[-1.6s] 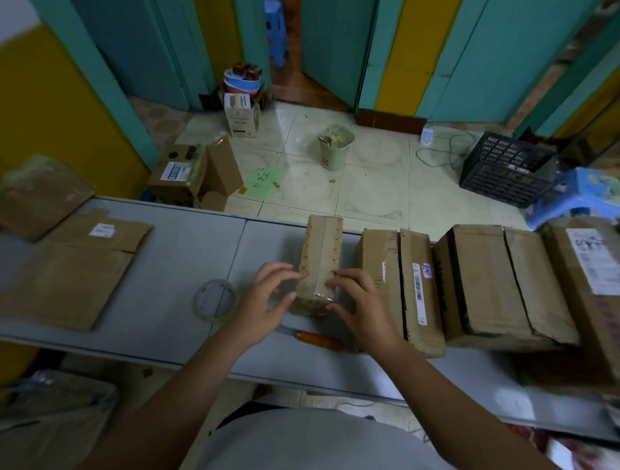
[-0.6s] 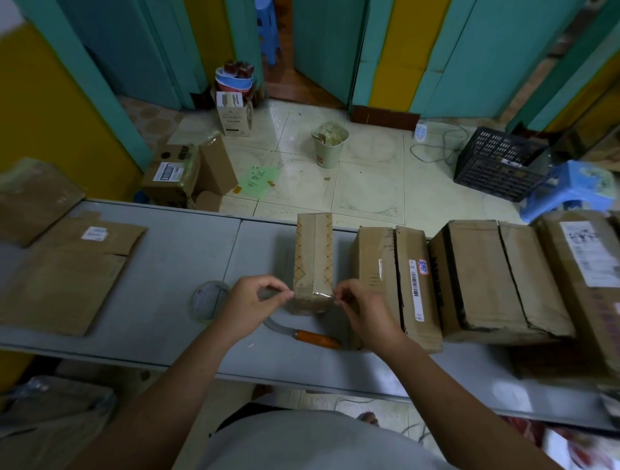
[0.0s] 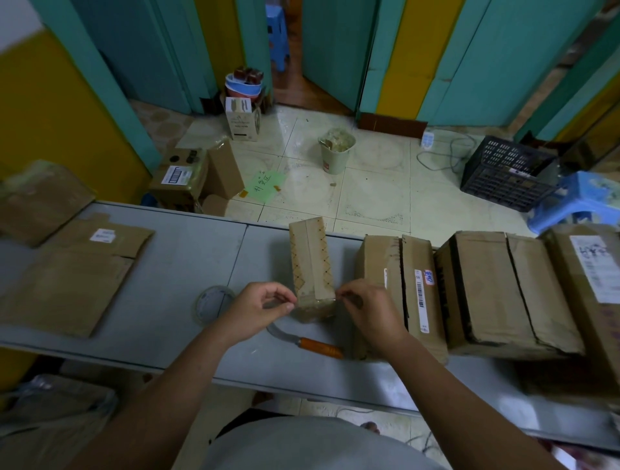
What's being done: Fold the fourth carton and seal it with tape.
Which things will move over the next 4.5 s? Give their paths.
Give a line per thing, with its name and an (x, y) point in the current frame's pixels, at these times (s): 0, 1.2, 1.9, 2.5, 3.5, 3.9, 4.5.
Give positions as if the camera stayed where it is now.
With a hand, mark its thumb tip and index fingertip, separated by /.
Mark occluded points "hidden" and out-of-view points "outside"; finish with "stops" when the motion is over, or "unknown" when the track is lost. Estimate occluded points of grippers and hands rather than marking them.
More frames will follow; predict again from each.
small brown carton with diamond pattern: (312, 266) (319, 265) (314, 271) (329, 264) (340, 273) (346, 269) (346, 269)
roll of clear tape with green core: (213, 306) (213, 306) (213, 306) (213, 306) (222, 308) (218, 292) (269, 272)
left hand: (291, 307)/(295, 303) (294, 293)/(298, 282) (283, 295)/(282, 251) (313, 280)/(298, 252) (249, 322)/(233, 308) (241, 303)/(233, 305) (292, 294)/(282, 305)
right hand: (344, 300)/(336, 294) (329, 303)/(339, 289) (345, 285)/(370, 236) (319, 287)/(352, 252) (311, 304)/(326, 257) (270, 292)/(275, 260) (300, 288)/(295, 276)

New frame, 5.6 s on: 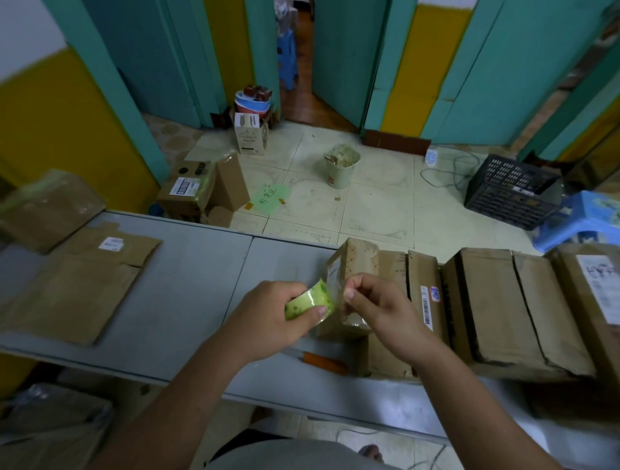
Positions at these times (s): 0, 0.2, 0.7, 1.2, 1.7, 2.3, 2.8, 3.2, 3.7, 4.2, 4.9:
small brown carton with diamond pattern: (351, 283) (351, 283) (351, 283) (351, 283) (351, 283) (351, 283) (351, 283) (351, 283) (335, 280) (335, 271) (301, 272)
roll of clear tape with green core: (309, 302) (309, 298) (327, 299) (310, 299) (315, 317) (285, 327) (277, 320) (273, 320) (267, 316) (296, 322) (295, 326)
left hand: (324, 309)/(312, 313) (330, 305)/(315, 308) (330, 304)/(334, 306) (330, 292)/(301, 309) (330, 310)/(322, 303) (311, 317)/(320, 315) (310, 311)/(314, 318) (306, 311)/(307, 319) (295, 308)/(295, 311) (314, 307)/(315, 313) (309, 306)/(307, 309)
right hand: (345, 288)/(343, 300) (347, 285)/(344, 287) (354, 277)/(349, 276) (378, 283)/(371, 287) (383, 310)/(374, 319) (373, 318)/(367, 326) (374, 321)/(366, 329) (361, 322)/(353, 331) (339, 321)/(350, 315) (353, 292)/(346, 307) (336, 283)/(334, 279)

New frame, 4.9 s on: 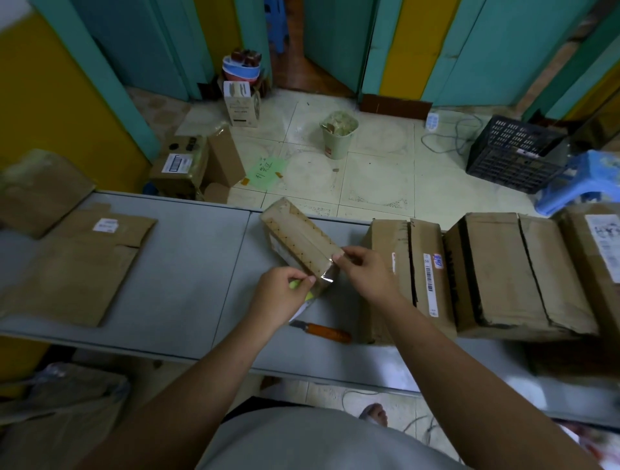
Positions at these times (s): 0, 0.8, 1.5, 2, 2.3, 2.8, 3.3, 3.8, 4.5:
small brown carton with diamond pattern: (301, 244) (303, 247) (304, 244) (302, 239) (305, 237) (312, 231) (309, 233) (305, 237) (302, 234)
roll of clear tape with green core: (297, 298) (291, 312) (283, 315) (285, 309) (292, 312) (294, 308) (285, 312) (275, 312) (271, 311)
curved knife with orange handle: (315, 329) (313, 329) (374, 322) (355, 283) (361, 279) (335, 290) (323, 281) (327, 339) (313, 328)
left hand: (311, 278)/(309, 282) (313, 279)/(308, 289) (311, 277)/(288, 298) (311, 275)/(299, 269) (315, 287)/(307, 242) (320, 285)/(314, 236) (314, 289)/(312, 238) (307, 293)/(308, 238) (303, 293)/(308, 240)
right hand: (337, 255)/(335, 251) (324, 338)/(326, 321) (373, 328)/(379, 346) (356, 292)/(352, 304) (363, 287)/(359, 302) (339, 296)/(346, 315) (326, 283)/(328, 296) (334, 347)/(337, 349) (342, 261)/(335, 256)

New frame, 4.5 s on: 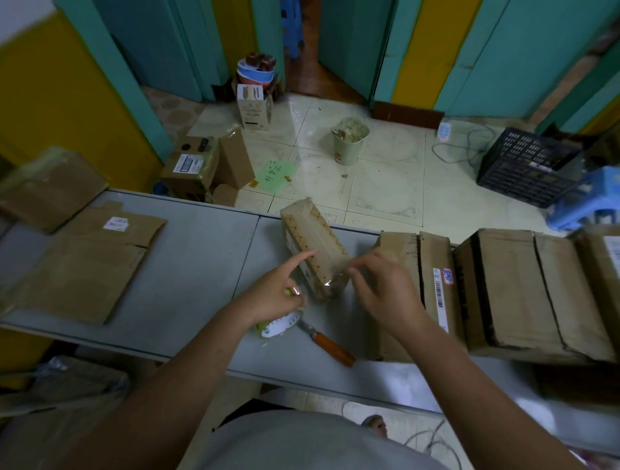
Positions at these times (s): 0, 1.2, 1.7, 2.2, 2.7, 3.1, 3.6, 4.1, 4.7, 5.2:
roll of clear tape with green core: (278, 321) hidden (241, 301) stops
left hand: (309, 302)/(317, 249) (269, 302)/(279, 269) (327, 288)/(312, 259) (310, 290)/(297, 281) (296, 288)/(287, 295) (288, 290)/(287, 292) (293, 306)/(292, 298) (283, 292)/(291, 291) (294, 301)/(294, 299) (307, 295)/(291, 303)
right hand: (351, 272)/(344, 266) (337, 282)/(326, 264) (339, 280)/(333, 264) (337, 287)/(330, 269) (333, 291)/(333, 275) (339, 290)/(330, 274) (336, 301)/(330, 277) (339, 291)/(328, 275) (333, 292)/(327, 276) (333, 289)/(330, 276)

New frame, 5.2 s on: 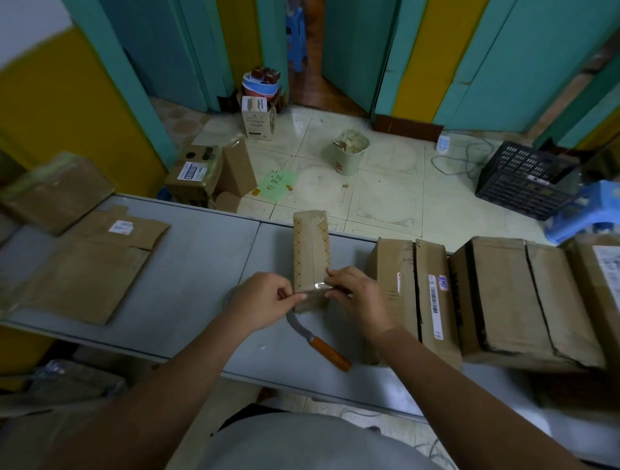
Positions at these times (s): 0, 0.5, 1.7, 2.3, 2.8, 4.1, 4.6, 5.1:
small brown carton with diamond pattern: (311, 259) (310, 257) (321, 254) (332, 246) (373, 242) (427, 261) (408, 281) (402, 283)
left hand: (305, 298)/(289, 306) (305, 254)/(297, 247) (289, 267)/(295, 259) (350, 257)/(327, 230) (387, 240)/(378, 235) (417, 252)/(415, 235) (401, 280)/(375, 242) (397, 288)/(382, 246)
right hand: (330, 293)/(327, 280) (311, 290)/(321, 273) (338, 266)/(343, 262) (331, 282)/(367, 229) (352, 298)/(391, 235) (397, 309)/(449, 251) (452, 301)/(449, 288) (430, 317)/(454, 295)

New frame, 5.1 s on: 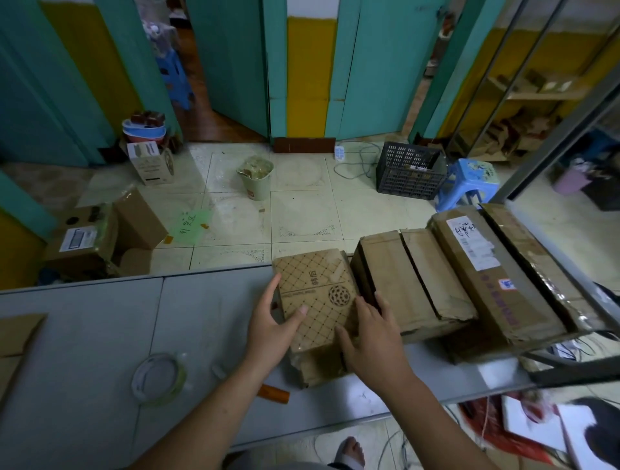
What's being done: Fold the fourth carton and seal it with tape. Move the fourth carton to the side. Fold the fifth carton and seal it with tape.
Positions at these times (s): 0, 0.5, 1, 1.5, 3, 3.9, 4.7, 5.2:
small brown carton with diamond pattern: (316, 297) (331, 288) (337, 279) stops
plain brown carton with small white label: (14, 347) (14, 347) (14, 347) (14, 347) (12, 310) (195, 297) (197, 302) (204, 307)
left hand: (304, 306)/(279, 271) (319, 302)/(301, 267) (221, 283)/(199, 248) outside outside/(14, 309) (184, 333)/(136, 279) (208, 334)/(175, 294) (188, 307)/(196, 298)
right hand: (338, 324)/(355, 296) (341, 314)/(368, 281) (238, 284)/(249, 240) (23, 345)/(25, 300) (118, 259)/(131, 256) (250, 307)/(247, 260) (241, 306)/(249, 300) (247, 291)/(248, 281)

